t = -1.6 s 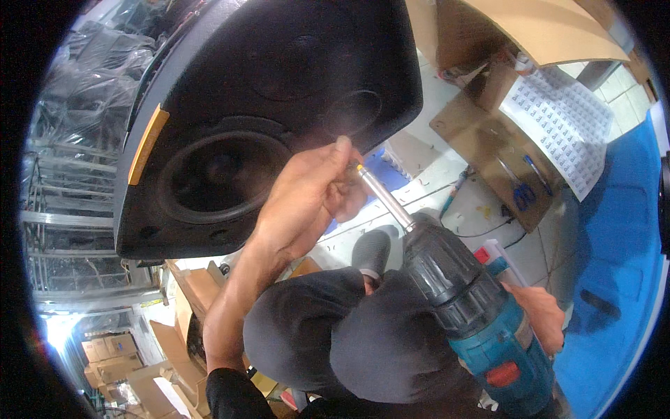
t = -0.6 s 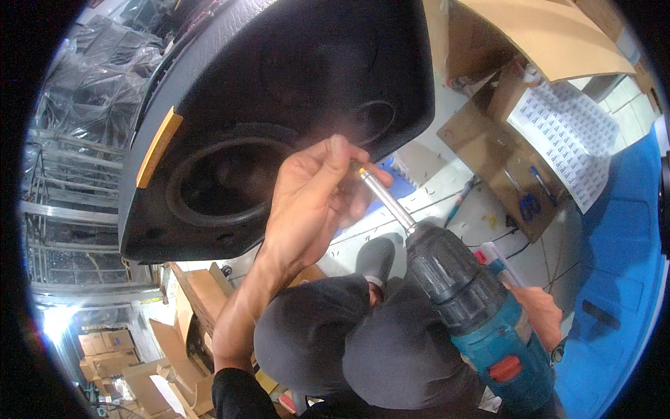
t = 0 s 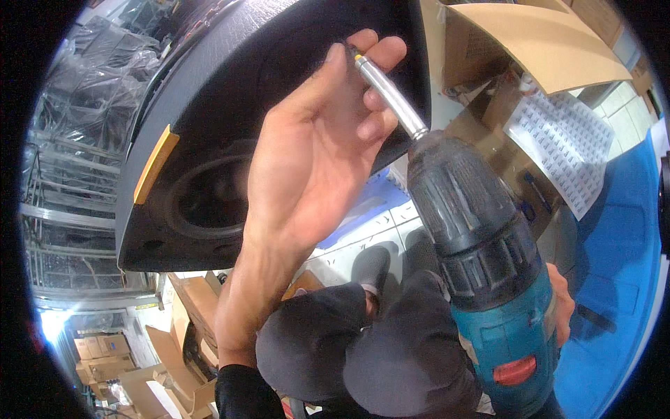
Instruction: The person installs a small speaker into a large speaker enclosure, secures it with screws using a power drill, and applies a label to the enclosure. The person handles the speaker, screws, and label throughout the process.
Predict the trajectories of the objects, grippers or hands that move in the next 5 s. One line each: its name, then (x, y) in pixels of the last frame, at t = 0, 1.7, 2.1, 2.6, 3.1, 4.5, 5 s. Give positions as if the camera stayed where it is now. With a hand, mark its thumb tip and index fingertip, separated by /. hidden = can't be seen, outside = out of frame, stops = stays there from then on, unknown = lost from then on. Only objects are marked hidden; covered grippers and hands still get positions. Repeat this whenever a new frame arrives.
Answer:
teal cordless power drill: (494, 278) (530, 232) (509, 221) (531, 263) (503, 331) (515, 318) (512, 308)
small black screw: (351, 48) (366, 39) (363, 33) hidden hidden hidden hidden
small black screw: hidden hidden hidden hidden hidden (351, 207) (350, 167)
left hand: (317, 52)/(367, 37) (298, 29)/(269, 13) (298, 29)/(273, 16) (293, 52)/(270, 1) (340, 225)/(353, 194) (335, 204)/(354, 198) (329, 164)/(364, 165)
right hand: (493, 290)/(493, 276) (498, 285)/(510, 267) (496, 277)/(510, 260) (520, 280)/(541, 270) (503, 289)/(522, 280) (512, 290)/(525, 282) (509, 282)/(522, 275)

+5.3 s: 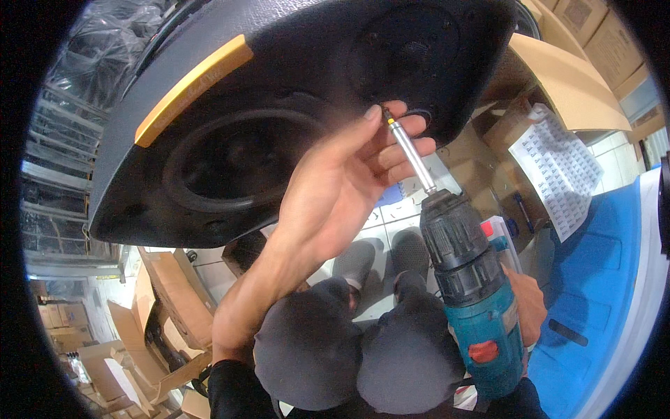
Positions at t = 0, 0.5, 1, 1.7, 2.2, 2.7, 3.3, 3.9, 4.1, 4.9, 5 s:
teal cordless power drill: (473, 295) (471, 292) (475, 293) (477, 290) (474, 292) (472, 289) (464, 277) (498, 291) (508, 294) (477, 310) (477, 310)
left hand: (368, 107)/(400, 108) (363, 103)/(395, 102) (365, 103)/(398, 101) (318, 93)/(311, 58) (308, 45)/(308, 11) (297, 35)/outside (299, 28)/outside (329, 36)/outside (372, 67)/outside (405, 115)/(412, 35) (413, 115)/(419, 34)
right hand: (488, 283)/(499, 278) (490, 286)/(500, 282) (493, 289)/(503, 282) (471, 293)/(475, 269) (458, 300)/(456, 270) (458, 298)/(453, 264) (459, 290)/(451, 255) (486, 301)/(503, 284) (483, 316)/(507, 289) (459, 327)/(470, 319) (459, 327)/(471, 318)

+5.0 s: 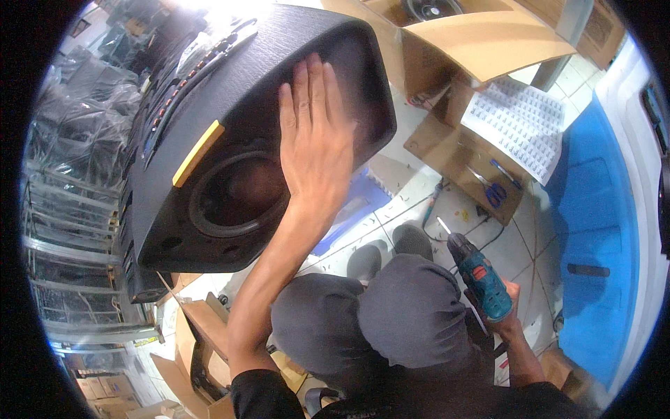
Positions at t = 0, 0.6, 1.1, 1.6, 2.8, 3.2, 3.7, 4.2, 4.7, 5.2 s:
teal cordless power drill: (478, 273) (460, 288) (301, 366) (320, 417) (541, 367) (552, 283) (513, 299) (514, 317) stops
left hand: (352, 126)/(326, 70) (356, 127)/(334, 67) (350, 131)/(344, 81) (342, 147)/(346, 99) (310, 185)/(314, 135) (310, 184)/(316, 133) (332, 177)/(333, 134) (341, 168)/(345, 136) (340, 174)/(325, 159) (210, 156)/(178, 160)
right hand: (467, 295)/(475, 283) (469, 298)/(474, 290) (481, 295)/(486, 292) (502, 298)/(510, 299) (517, 269)/(522, 268) (521, 250)/(524, 248) (522, 279)/(525, 269) (530, 293)/(532, 283) (583, 280)/(587, 273) (491, 217)/(490, 193)

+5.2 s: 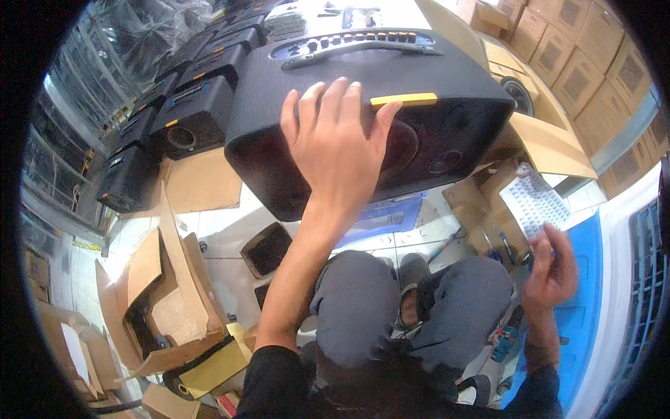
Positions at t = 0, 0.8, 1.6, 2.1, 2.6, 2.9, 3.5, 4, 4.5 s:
left hand: (392, 106)/(355, 86) (383, 111)/(351, 91) (375, 115)/(350, 95) (380, 112)/(351, 92) (383, 114)/(351, 93) (378, 112)/(347, 92) (387, 136)/(361, 93) (384, 141)/(367, 94) (382, 192)/(371, 147)
right hand: (540, 240)/(544, 226) (417, 102)/(434, 82) (440, 108)/(446, 79) (420, 108)/(443, 81) (423, 112)/(445, 80) (423, 109)/(443, 78) (454, 90)/(450, 79) (455, 88)/(452, 78) (446, 92)/(443, 79)

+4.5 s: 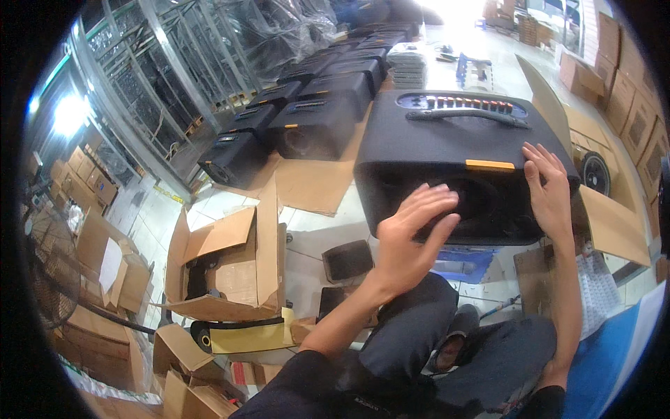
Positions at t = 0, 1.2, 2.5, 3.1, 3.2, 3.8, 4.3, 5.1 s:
right hand: (525, 162)/(527, 150) (522, 157)/(526, 142) (525, 185)/(525, 160) (571, 306)/(577, 302) (567, 308)/(574, 302) (568, 309)/(573, 305) (571, 301)/(575, 298) (577, 298)/(578, 297)

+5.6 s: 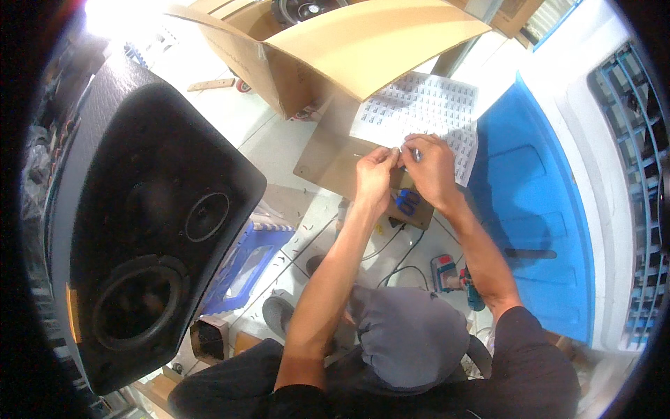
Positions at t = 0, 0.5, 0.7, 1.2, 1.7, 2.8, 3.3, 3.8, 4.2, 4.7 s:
small white label sticker: hidden (411, 143) (411, 141) (411, 139) (415, 139) (255, 225) (208, 264) (202, 279) (206, 277) (195, 289)
left hand: (398, 148)/(402, 151) (398, 149)/(403, 153) (398, 151)/(402, 156) (396, 152)/(400, 157) (388, 158)/(390, 159) (262, 263)/(239, 235) (217, 282)/(214, 269) (213, 295)/(191, 299) (208, 289)/(193, 292) (189, 297)/(193, 291)
right hand: (406, 150)/(407, 147) (410, 146)/(412, 144) (411, 145)/(413, 142) (414, 141)/(415, 143) (415, 150)/(416, 147) (263, 222)/(263, 214) (216, 267)/(219, 254) (206, 268)/(206, 258) (206, 269)/(208, 258) (205, 289)/(210, 279)

